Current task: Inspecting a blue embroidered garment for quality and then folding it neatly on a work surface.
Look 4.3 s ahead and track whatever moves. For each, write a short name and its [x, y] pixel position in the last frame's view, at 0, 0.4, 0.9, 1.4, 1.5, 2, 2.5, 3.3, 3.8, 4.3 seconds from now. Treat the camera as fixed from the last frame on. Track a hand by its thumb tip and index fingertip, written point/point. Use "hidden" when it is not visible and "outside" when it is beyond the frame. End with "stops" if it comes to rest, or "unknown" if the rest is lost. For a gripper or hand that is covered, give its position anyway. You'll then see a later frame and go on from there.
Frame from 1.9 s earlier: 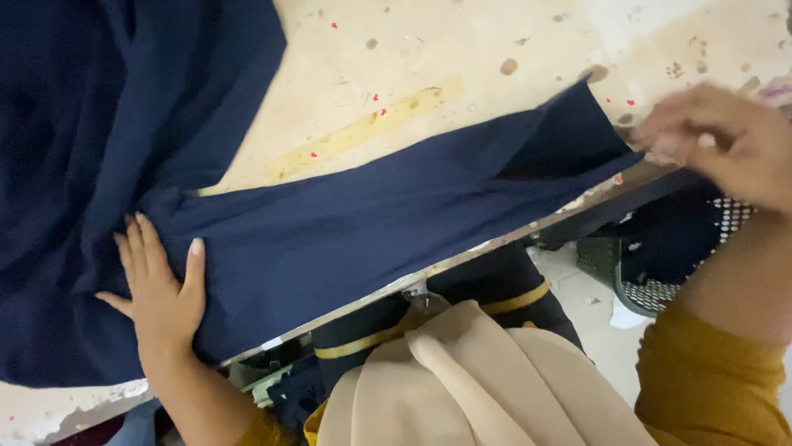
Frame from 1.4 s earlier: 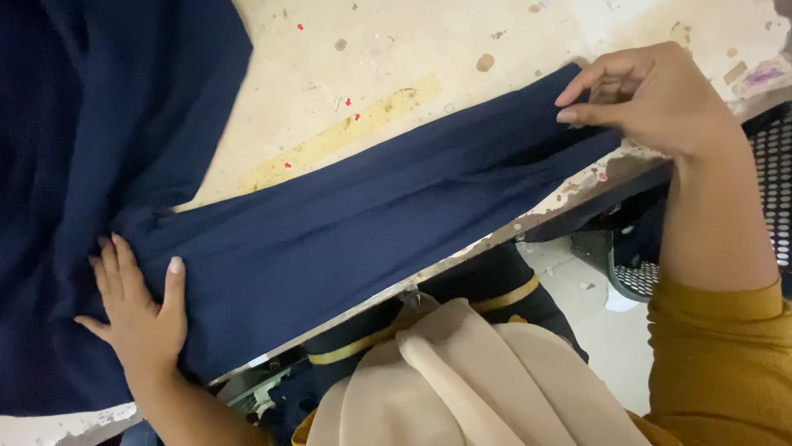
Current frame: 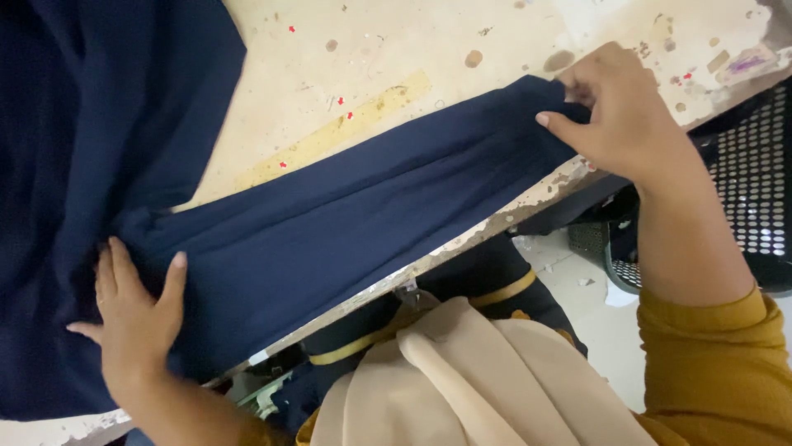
navy blue embroidered garment: [118, 186] [56, 223] [54, 213] [59, 217] [57, 220] [85, 221] [97, 235] [209, 164] [184, 100] [259, 142]
left hand: [181, 259]/[112, 241] [497, 212]/[463, 96] [462, 190]/[405, 116] [429, 286]/[415, 301] [433, 288]/[415, 301] [313, 262]/[282, 226] [258, 419]/[167, 347] [231, 317]/[203, 280] outside [101, 392]/[43, 375]
right hand: [542, 116]/[572, 108] [525, 155]/[547, 120] [503, 194]/[502, 102] [566, 239]/[519, 283] [558, 249]/[515, 283] [500, 111]/[536, 61] [436, 175]/[382, 178] [287, 249]/[282, 252] unknown

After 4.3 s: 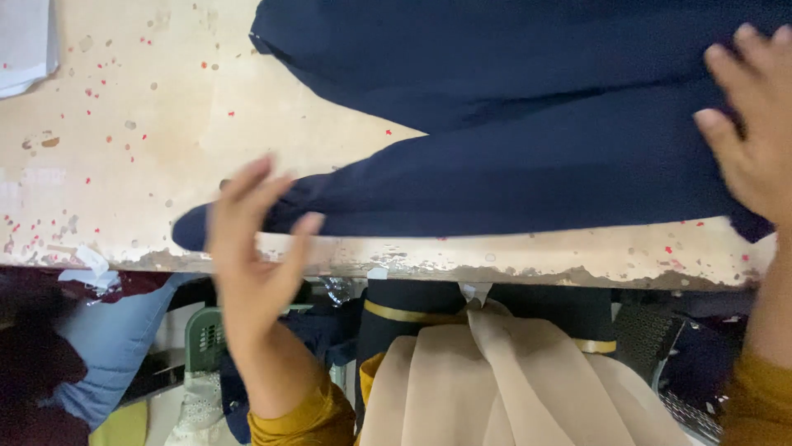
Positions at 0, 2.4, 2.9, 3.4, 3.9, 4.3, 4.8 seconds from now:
navy blue embroidered garment: [557, 87] [507, 99] [508, 97] [513, 91] [641, 35] [612, 25] [600, 26]
left hand: [312, 219]/[289, 177] [243, 239]/[206, 167] [253, 201]/[250, 191] [254, 193]/[234, 196] [508, 106]/outside [521, 99]/outside [541, 117]/[521, 28]

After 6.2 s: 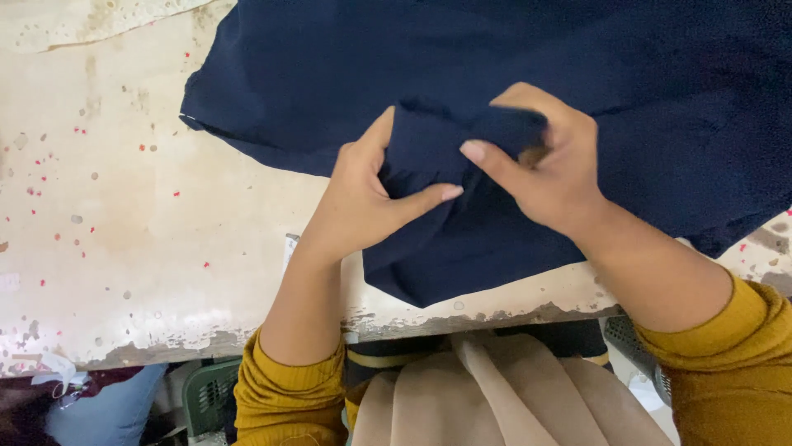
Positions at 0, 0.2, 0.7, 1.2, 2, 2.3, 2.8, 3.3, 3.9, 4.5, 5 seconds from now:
navy blue embroidered garment: [495, 81] [498, 81] [496, 83] [501, 83] [498, 81] [490, 81] [481, 85] [483, 85] [471, 108] [484, 92] [488, 91]
left hand: [457, 186]/[434, 118] [455, 170]/[446, 157] [450, 181]/[453, 160] [428, 165]/[429, 179] [477, 174]/[457, 174] [482, 186]/[461, 180] [448, 161]/[444, 167] [436, 151]/[420, 175] [485, 178]/[459, 155] [466, 170]/[466, 155] [466, 172]/[466, 155]
right hand: [465, 146]/[484, 146] [463, 138]/[487, 143] [517, 99]/[514, 153] [522, 91]/[564, 145] [455, 144]/[483, 133] [491, 100]/[517, 139] [499, 108]/[505, 91] [493, 108]/[502, 103] [485, 110]/[488, 80] [465, 136]/[490, 65] [468, 136]/[493, 64]

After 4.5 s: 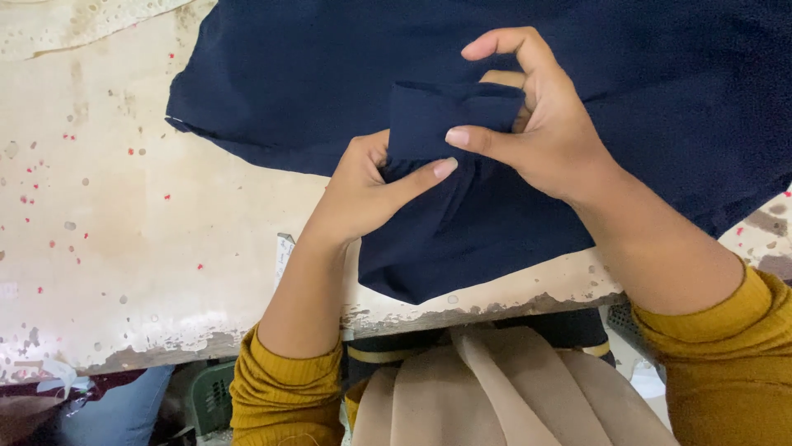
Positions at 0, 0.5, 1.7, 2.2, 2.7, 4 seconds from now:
navy blue embroidered garment: [464, 87] [468, 86] [485, 94] [524, 102] [470, 150] [443, 141]
left hand: [449, 167]/[450, 152] [450, 169]/[450, 152] [265, 134]/[240, 124] [445, 246]/[440, 237] outside/[14, 344] [505, 277]/[512, 231]
right hand: [447, 133]/[469, 59] [450, 133]/[472, 58] [554, 55]/[587, 2] unknown

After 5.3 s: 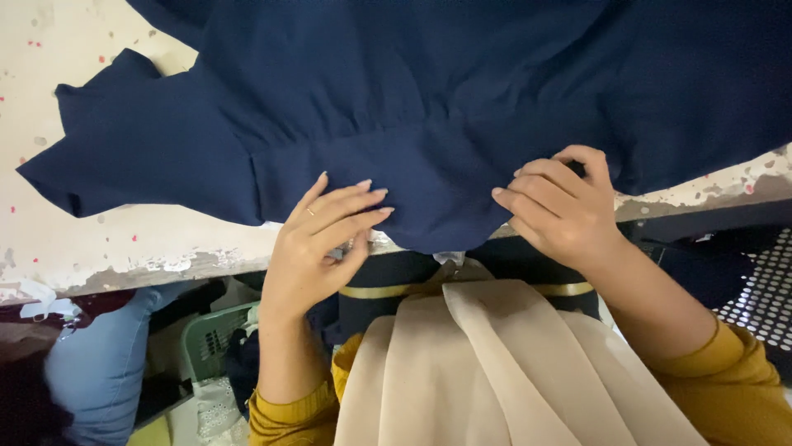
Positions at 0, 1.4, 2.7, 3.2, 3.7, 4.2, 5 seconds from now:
navy blue embroidered garment: [421, 87] [421, 85] [441, 84] [421, 81] [413, 83] [406, 73] [488, 58]
left hand: [365, 228]/[390, 212] [316, 175]/[295, 123] [393, 192]/[364, 125] [261, 186]/[222, 160] [244, 188]/[222, 204] [246, 200]/[248, 230] [603, 196]/[628, 154]
right hand: [506, 178]/[503, 201] [579, 140]/[567, 81] [559, 146]/[575, 64] [510, 206]/[502, 124] [421, 243]/[411, 171] [413, 257]/[409, 173] [457, 306]/[460, 259]

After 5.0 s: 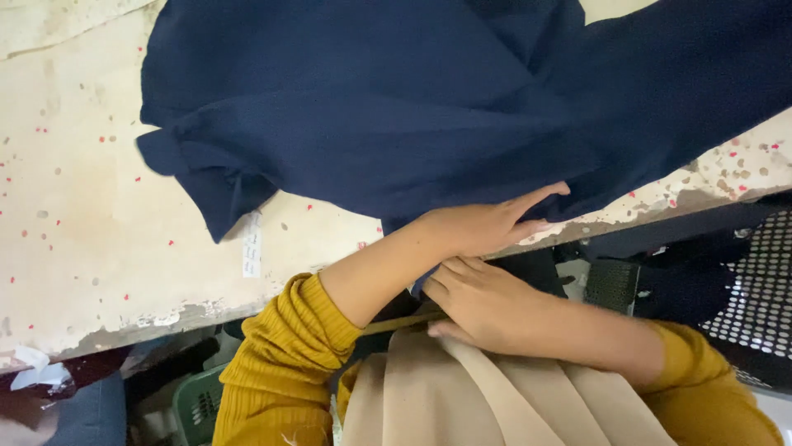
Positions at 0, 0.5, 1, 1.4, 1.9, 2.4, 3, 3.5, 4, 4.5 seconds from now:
navy blue embroidered garment: [433, 111] [402, 139] [458, 132] [449, 144] [439, 149] [448, 153] [448, 150] [445, 152] [442, 151] [449, 156]
left hand: [547, 219]/[565, 181] [516, 243]/[529, 208] [370, 270]/[355, 220] [356, 290]/[319, 247] [316, 256]/[325, 255] [337, 272]/[341, 277] [338, 269]/[341, 276] [341, 268]/[342, 276] [337, 277]/[340, 279] [355, 290]/[353, 275]
right hand: [431, 331]/[432, 287] [396, 81]/[387, 64] [664, 155]/[651, 164] [461, 247]/[448, 222] [470, 212]/[460, 229] [479, 246]/[474, 246] [467, 255]/[455, 227] [480, 247]/[487, 258] [476, 249]/[464, 249] [470, 266]/[466, 255]

